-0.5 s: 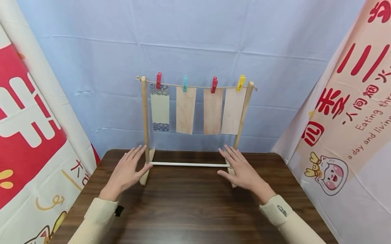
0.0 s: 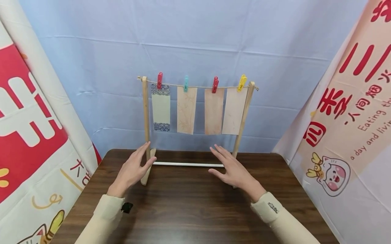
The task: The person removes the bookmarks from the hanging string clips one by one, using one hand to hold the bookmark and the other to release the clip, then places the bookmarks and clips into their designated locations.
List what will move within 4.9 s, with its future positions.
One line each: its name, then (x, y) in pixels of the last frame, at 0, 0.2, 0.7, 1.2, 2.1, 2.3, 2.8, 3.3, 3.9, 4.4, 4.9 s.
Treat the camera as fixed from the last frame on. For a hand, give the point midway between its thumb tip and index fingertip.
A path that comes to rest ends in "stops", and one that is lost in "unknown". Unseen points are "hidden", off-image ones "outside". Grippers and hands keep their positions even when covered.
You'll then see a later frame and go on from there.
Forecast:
right hand: (215, 159) (211, 158) (203, 156) (194, 152) (189, 141) (187, 139) (185, 134) (182, 129) (179, 119) (178, 110) (174, 98)

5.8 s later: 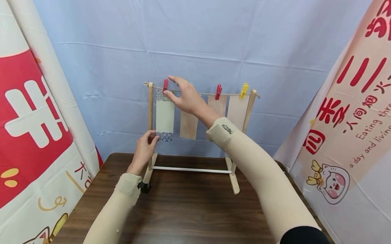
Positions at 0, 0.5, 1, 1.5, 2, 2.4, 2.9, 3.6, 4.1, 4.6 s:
pale green bookmark with blue patterned ends: (165, 116) (165, 117) (165, 118) (165, 118) (165, 118) (164, 118) (163, 119) (161, 123) (160, 127) (159, 130)
red clothespin: (166, 86) (166, 86) (166, 88) (165, 89) (165, 89) (165, 89) (165, 87) (164, 86) (165, 89) (169, 96)
left hand: (163, 134) (163, 136) (164, 138) (164, 138) (163, 138) (162, 138) (161, 140) (160, 144) (159, 147) (158, 151)
right hand: (171, 86) (169, 83) (169, 81) (169, 82) (169, 85) (169, 86) (169, 84) (168, 84) (170, 87) (174, 95)

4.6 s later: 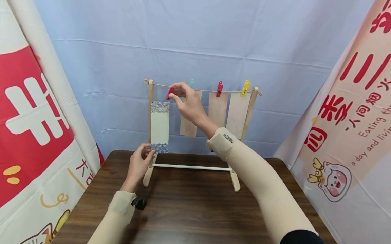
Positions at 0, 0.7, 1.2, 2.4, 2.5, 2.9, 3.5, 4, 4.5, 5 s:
pale green bookmark with blue patterned ends: (160, 127) (157, 130) (156, 133) (152, 141) (152, 141) (150, 144) (143, 149) (138, 153) (134, 156) (133, 158)
red clothespin: (169, 94) (176, 103) (184, 112) (203, 129) (205, 129) (210, 134) (214, 141) (218, 147) (225, 153) (233, 159)
left hand: (159, 149) (156, 152) (154, 154) (151, 162) (151, 162) (148, 166) (143, 171) (138, 174) (134, 178) (131, 180)
right hand: (174, 92) (180, 102) (187, 110) (208, 128) (209, 129) (214, 134) (218, 141) (223, 146) (228, 153) (236, 159)

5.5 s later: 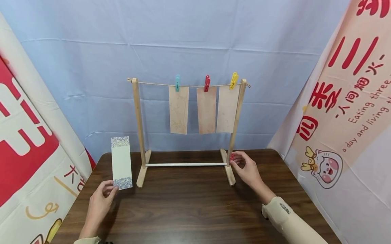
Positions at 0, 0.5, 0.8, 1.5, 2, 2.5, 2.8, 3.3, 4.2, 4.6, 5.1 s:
pale green bookmark with blue patterned ends: (122, 163) (121, 166) (123, 167) (127, 171) (129, 172) (128, 172) (129, 173) (129, 176) stops
red clothespin: (232, 158) (236, 160) (237, 162) (240, 165) (240, 169) (240, 170) (240, 171) (240, 172) (239, 174) (240, 174) hidden
left hand: (121, 185) (119, 187) (119, 188) (121, 190) (121, 190) (120, 191) (120, 191) stops
right hand: (235, 158) (239, 162) (241, 163) (244, 165) (244, 168) (245, 171) (244, 172) (244, 173) (244, 174) (244, 174) (245, 171)

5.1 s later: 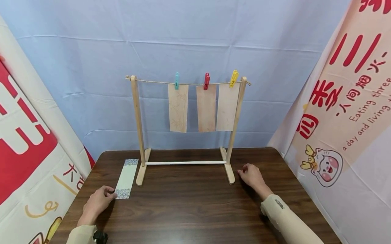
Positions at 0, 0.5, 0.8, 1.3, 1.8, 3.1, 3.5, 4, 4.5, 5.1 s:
pale green bookmark with blue patterned ends: (126, 178) (114, 186) stops
left hand: (119, 193) (119, 190) (120, 187) (125, 182) (130, 177) (149, 164) (152, 159) (154, 153) (159, 150) (161, 148)
right hand: (245, 170) (245, 167) (242, 166) (238, 164) (233, 161) (222, 153) (220, 149) (218, 145) (215, 139) (210, 133)

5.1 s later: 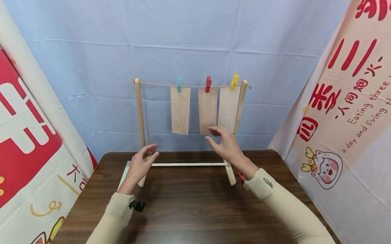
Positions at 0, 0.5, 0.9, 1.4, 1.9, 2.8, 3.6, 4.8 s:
right hand: (212, 134) (208, 128) (206, 124) (201, 120) (198, 116) (195, 104) (191, 94) (186, 83)

